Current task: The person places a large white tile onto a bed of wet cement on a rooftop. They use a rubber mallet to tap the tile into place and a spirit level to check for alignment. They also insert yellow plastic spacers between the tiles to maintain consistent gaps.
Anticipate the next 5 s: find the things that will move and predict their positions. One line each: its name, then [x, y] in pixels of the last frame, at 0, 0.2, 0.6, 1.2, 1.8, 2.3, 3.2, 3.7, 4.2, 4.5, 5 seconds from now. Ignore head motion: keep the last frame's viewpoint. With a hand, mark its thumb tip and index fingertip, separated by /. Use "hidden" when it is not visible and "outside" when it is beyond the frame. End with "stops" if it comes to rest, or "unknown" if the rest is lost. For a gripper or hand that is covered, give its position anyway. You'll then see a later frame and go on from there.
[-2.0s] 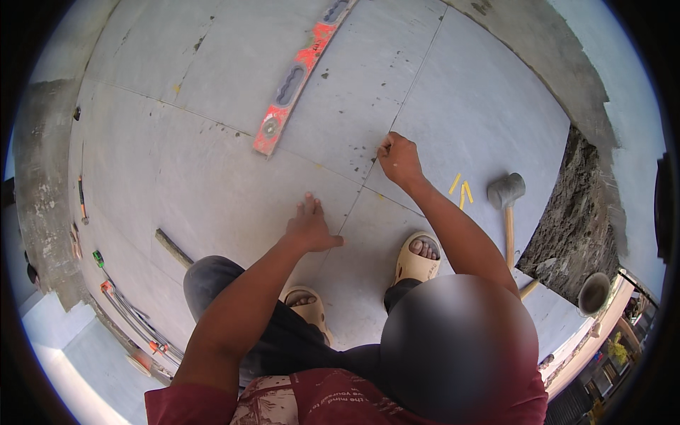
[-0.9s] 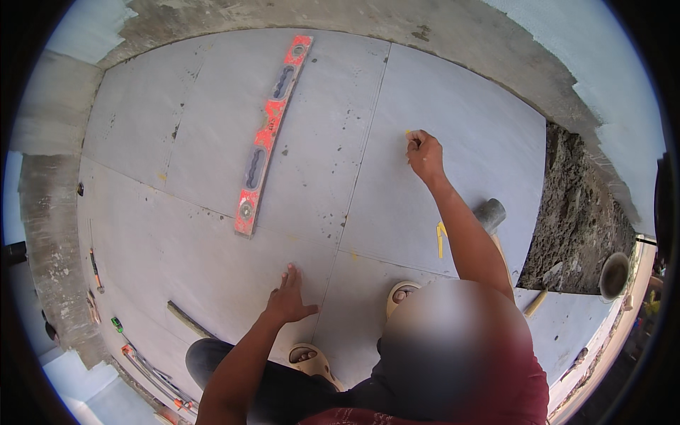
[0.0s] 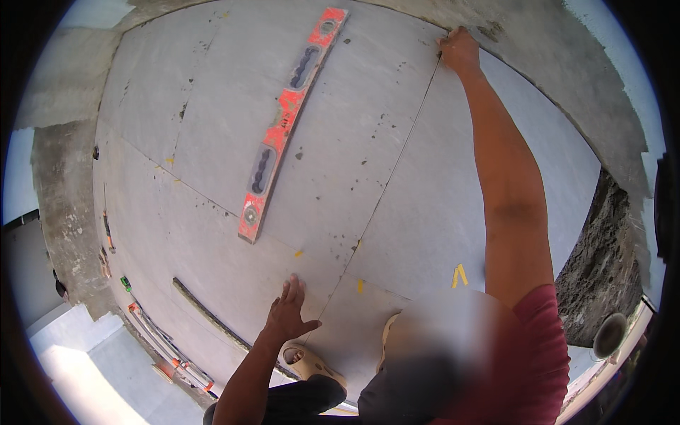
rubber mallet with wooden handle: [512, 281] [512, 281] [512, 281] [492, 310] [523, 301] [523, 299] [484, 371] [489, 374] stops
steel trowel with wooden handle: [542, 338] [542, 338] [542, 338] [542, 338] [542, 338] [542, 338] [542, 338] [542, 338] [561, 339] [597, 295] [604, 207]
left hand: [317, 326]/[299, 283] [309, 327]/[297, 282] [390, 263]/[398, 214] [426, 232]/[450, 165] [426, 236]/[446, 165] [473, 295]/[507, 252] [455, 226]/[481, 162] [468, 236]/[491, 170] [463, 235]/[489, 168] [463, 236]/[488, 170] [462, 241]/[484, 174]
right hand: [440, 38]/[453, 36] [455, 110]/[468, 108] [508, 291]/[523, 281] [477, 342]/[477, 342] [497, 325]/[493, 327] [489, 334]/[481, 333] [441, 382]/[437, 385] [534, 341]/[541, 343] [554, 345]/[552, 344] [593, 298]/[595, 294] [603, 213]/[606, 209]

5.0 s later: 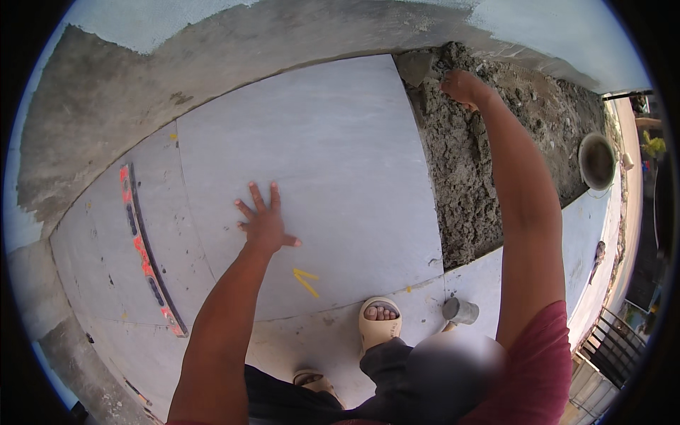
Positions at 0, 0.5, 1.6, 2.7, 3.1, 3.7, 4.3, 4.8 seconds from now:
rubber mallet with wooden handle: [456, 318] [456, 318] [456, 318] [456, 318] [456, 318] [458, 312] [416, 246] [417, 205]
steel trowel with wooden handle: [437, 80] [449, 138] [473, 227] [453, 254] [501, 228] stops
left hand: [296, 246]/[269, 184] [293, 244]/[267, 183] [284, 235]/[256, 174] [284, 233]/[258, 173] [285, 232]/[257, 173] [298, 232]/[287, 166] [291, 229]/[284, 166] [288, 236]/[287, 172]
right hand: [438, 85]/[445, 78] [475, 154]/[467, 150] [476, 236]/[483, 227] [459, 263]/[464, 249] [495, 244]/[507, 232] [435, 340]/[438, 342] [425, 290]/[420, 301] [420, 263]/[418, 277]

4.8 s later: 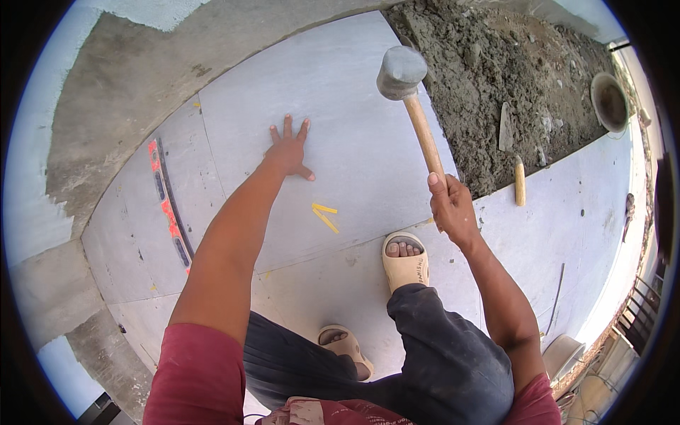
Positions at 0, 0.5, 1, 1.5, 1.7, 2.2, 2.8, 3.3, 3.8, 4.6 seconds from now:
rubber mallet with wooden handle: [414, 109] [403, 58] [392, 30] [396, 34] [436, 134] [428, 161] [431, 130] [416, 141] [410, 96] [378, 37]
right hand: [432, 174]/[435, 195] [418, 116]/[426, 143] [411, 94]/[419, 126] [419, 107]/[421, 134] [424, 165]/[429, 183] [442, 201]/[447, 218] [450, 196]/[451, 215] [430, 210]/[430, 229] [426, 174]/[426, 192] [404, 102]/[410, 128]

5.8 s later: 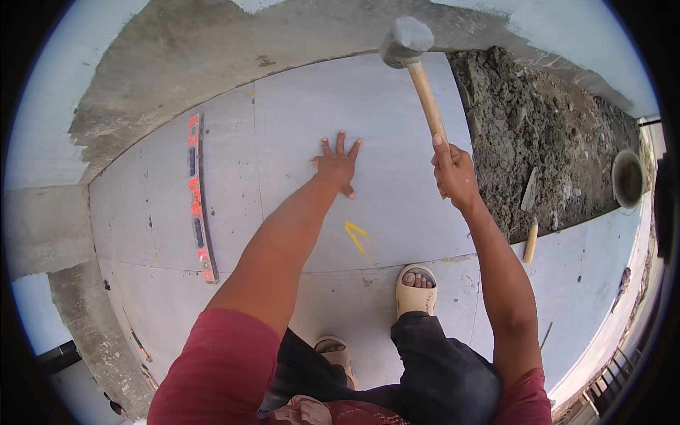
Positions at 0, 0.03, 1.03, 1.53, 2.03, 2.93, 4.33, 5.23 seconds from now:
rubber mallet with wooden handle: [420, 80] [429, 80] [461, 140] [420, 57] [418, 60] [408, 136] [402, 158] [391, 133]
left hand: [350, 197]/[360, 140] [351, 197]/[360, 139] [335, 186]/[348, 129] [343, 193]/[354, 135] [349, 194]/[360, 136] [282, 240]/[248, 202] [282, 238]/[254, 196] [359, 253]/[319, 219]
right hand: [440, 142]/[442, 170] [447, 151]/[446, 178] [464, 218]/[460, 231] [436, 128]/[435, 150] [423, 113]/[424, 137] [436, 201]/[440, 221] [432, 211]/[443, 226] [425, 193]/[434, 215]

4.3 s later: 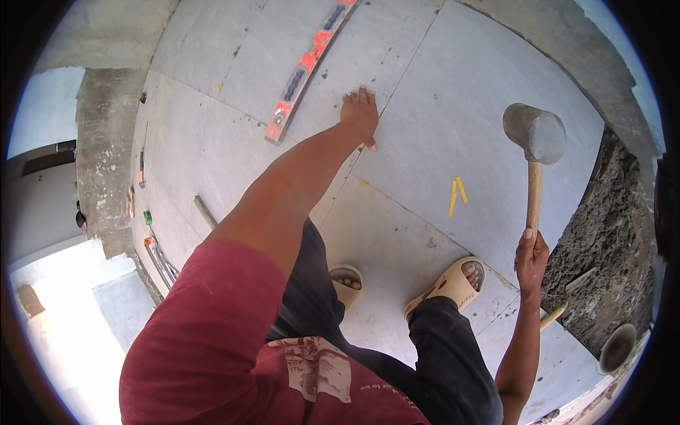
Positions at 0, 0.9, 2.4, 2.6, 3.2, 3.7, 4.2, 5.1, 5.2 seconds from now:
rubber mallet with wooden handle: [535, 168] [545, 142] [532, 124] [532, 178] [536, 191] [550, 155] [567, 169] [553, 374] [551, 371]
left hand: [372, 148]/[372, 92] [432, 213]/[420, 156] [423, 209]/[407, 151] [421, 211]/[424, 146] [435, 204]/[419, 144] [421, 203]/[415, 141] [421, 201]/[415, 140] [494, 315]/[516, 295] [494, 306]/[516, 286]
right hand: [528, 230]/[522, 248] [538, 211]/[525, 233] [525, 184]/[511, 206] [514, 229]/[498, 244] [517, 240]/[506, 253] [519, 226]/[505, 236] [533, 224]/[509, 231] [526, 370]/[515, 371] [524, 367]/[512, 368]

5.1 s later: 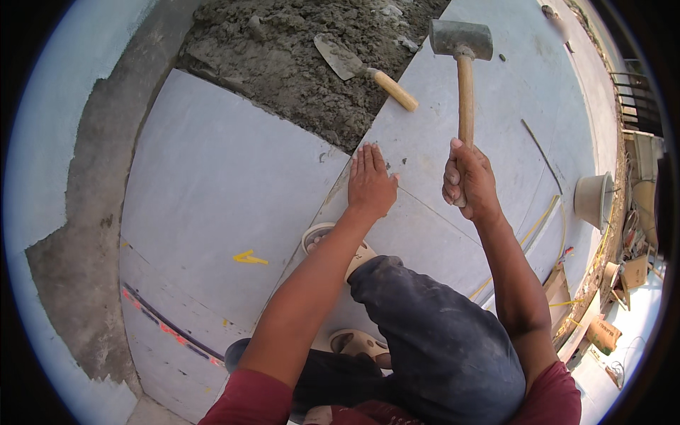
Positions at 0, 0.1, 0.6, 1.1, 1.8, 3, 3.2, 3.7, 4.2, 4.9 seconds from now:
rubber mallet with wooden handle: [464, 76] [459, 82] [422, 76] [284, 73] [255, 93] [190, 67] [187, 42] [180, 71] [420, 74] [479, 157]
left hand: [394, 177]/[369, 149] [383, 180]/[357, 153] [324, 206]/[294, 174] [233, 257]/[189, 235] [239, 253]/[193, 235] [244, 250]/[199, 231] [243, 253]/[197, 236] [243, 252]/[198, 233] [237, 247]/[193, 227] [251, 268]/[208, 255]
right hand: [454, 137]/[456, 156] [449, 144]/[451, 161] [431, 150]/[430, 165] [312, 118]/[308, 136] [266, 121]/[270, 138] [202, 72]/[206, 84] [193, 66]/[197, 78] [210, 94]/[218, 103] [427, 113]/[429, 119] [468, 211]/[472, 213]

